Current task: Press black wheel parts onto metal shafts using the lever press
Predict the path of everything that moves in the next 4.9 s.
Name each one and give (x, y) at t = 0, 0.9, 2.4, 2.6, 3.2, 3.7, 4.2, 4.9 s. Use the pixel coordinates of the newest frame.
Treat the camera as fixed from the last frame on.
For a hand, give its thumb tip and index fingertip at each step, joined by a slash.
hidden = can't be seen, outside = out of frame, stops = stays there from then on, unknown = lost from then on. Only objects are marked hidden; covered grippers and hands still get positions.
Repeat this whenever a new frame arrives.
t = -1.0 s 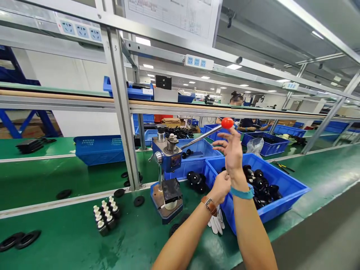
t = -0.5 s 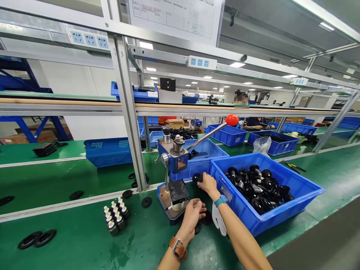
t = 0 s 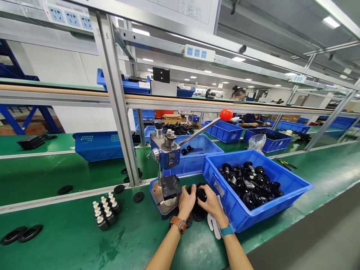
metal press lever with red knob: (205, 129) (205, 129) (213, 169) (214, 170) (210, 149) (204, 128) stops
black wheel with metal shaft: (200, 194) (167, 201) (171, 181) (172, 182) (177, 185) (250, 177) hidden hidden
right hand: (200, 196)/(198, 190) (217, 130)/(219, 122) (230, 167)/(225, 169) (229, 168)/(224, 170) (219, 172)/(220, 161) (243, 170)/(244, 173) (199, 183)/(200, 181) (199, 177)/(199, 181)

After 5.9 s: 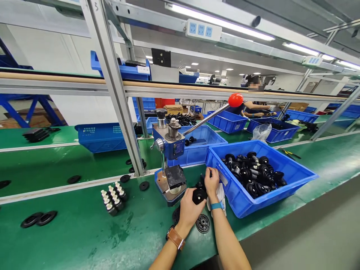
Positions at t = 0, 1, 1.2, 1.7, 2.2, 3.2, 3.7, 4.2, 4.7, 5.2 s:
metal press lever with red knob: (210, 117) (210, 117) (210, 117) (210, 117) (208, 118) (215, 154) (217, 149) (216, 156) (213, 155) (210, 117)
black wheel with metal shaft: (199, 197) (195, 198) (199, 211) (166, 174) (168, 173) (174, 170) (175, 170) (175, 171) (173, 170) (205, 196)
left hand: (201, 200)/(199, 193) (202, 198)/(196, 194) (205, 210)/(199, 201) (176, 168)/(170, 175) (167, 173)/(166, 171) (179, 165)/(174, 170) (179, 167)/(176, 170) (179, 167)/(177, 168) (179, 166)/(176, 168) (207, 196)/(210, 197)
right hand: (208, 169)/(205, 170) (196, 191)/(192, 186) (197, 186)/(196, 178) (200, 156)/(203, 145) (229, 86)/(223, 90) (229, 151)/(234, 167) (232, 146)/(240, 165) (233, 153)/(230, 165) (233, 152)/(227, 160) (203, 192)/(200, 191)

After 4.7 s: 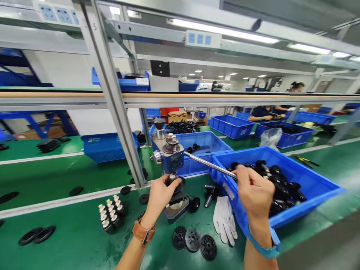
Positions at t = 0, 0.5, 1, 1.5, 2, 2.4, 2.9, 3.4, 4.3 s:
metal press lever with red knob: (217, 168) (211, 126) (211, 126) (211, 126) (211, 126) (211, 126) (222, 155) (221, 169) (211, 125)
black wheel with metal shaft: (174, 182) (210, 213) (265, 173) hidden hidden hidden hidden hidden hidden
black wheel with metal shaft: (194, 204) (196, 203) (198, 203) (199, 203) (193, 202) (169, 193) (170, 185) (172, 184) (222, 206)
left hand: (181, 177)/(178, 179) (212, 214)/(216, 214) (195, 205)/(200, 193) (196, 207)/(201, 196) (199, 216)/(195, 197) (175, 185)/(176, 176) (175, 182)/(175, 173) (177, 179)/(178, 177) (220, 207)/(218, 195)
right hand: (240, 165)/(233, 173) (207, 209)/(204, 207) (262, 173)/(272, 167) (215, 197)/(214, 194) (200, 190)/(198, 179) (181, 175)/(187, 161) (242, 143)/(240, 150) (243, 167)/(239, 171) (226, 193)/(224, 196)

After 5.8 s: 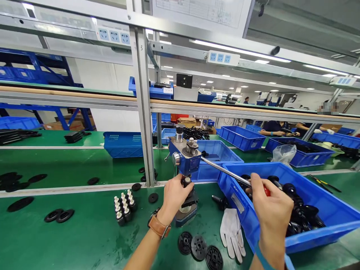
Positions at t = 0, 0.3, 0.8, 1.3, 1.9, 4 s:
metal press lever with red knob: (231, 174) (233, 175) (233, 176) (229, 173) (220, 133) (231, 175)
black wheel with metal shaft: (187, 185) (187, 185) (187, 185) (186, 185) (237, 200) hidden
black wheel with metal shaft: (220, 202) (220, 202) (220, 202) (220, 202) hidden (186, 184)
left hand: (189, 182)/(186, 184) (190, 182)/(184, 185) (189, 181)/(182, 185) (190, 181)/(183, 185) (229, 200)/(232, 188) (190, 180)/(185, 184)
right hand: (253, 166)/(250, 177) (255, 169)/(250, 176) (256, 174)/(250, 182) (257, 174)/(251, 178) (256, 195)/(250, 203) (255, 176)/(250, 183)

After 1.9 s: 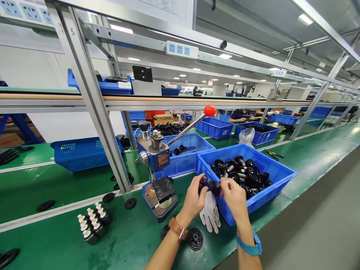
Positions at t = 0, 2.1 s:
metal press lever with red knob: (189, 127) (203, 164)
left hand: (203, 187)/(205, 175) (165, 178)/(159, 183)
right hand: (222, 177)/(219, 185) (218, 161)/(216, 168)

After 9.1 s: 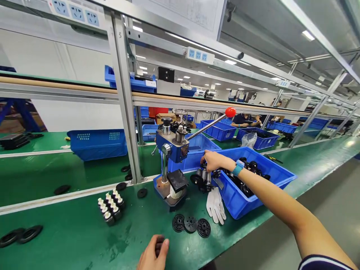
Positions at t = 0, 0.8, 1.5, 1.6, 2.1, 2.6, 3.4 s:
metal press lever with red knob: (210, 125) (210, 125) (210, 125) (210, 125) (210, 125) (208, 125) (211, 155)
bunch of black wheels with shafts: (205, 175) (202, 194) (204, 195) (204, 199) (202, 189) (206, 187) (206, 187)
black wheel with white-tipped shaft: hidden hidden hidden hidden (202, 205) (176, 175) (176, 174)
left hand: (170, 235)/(167, 237) (200, 191)/(197, 198) (200, 190)/(203, 198) (199, 190)/(202, 198) (204, 202)/(202, 199) (177, 172)/(177, 169) (178, 172)/(177, 168)
right hand: (210, 170)/(201, 163) (207, 184)/(197, 183) (196, 182)/(195, 176) (197, 185)/(197, 183) (203, 178)/(203, 174) (229, 99)/(221, 98) (230, 153)/(225, 161)

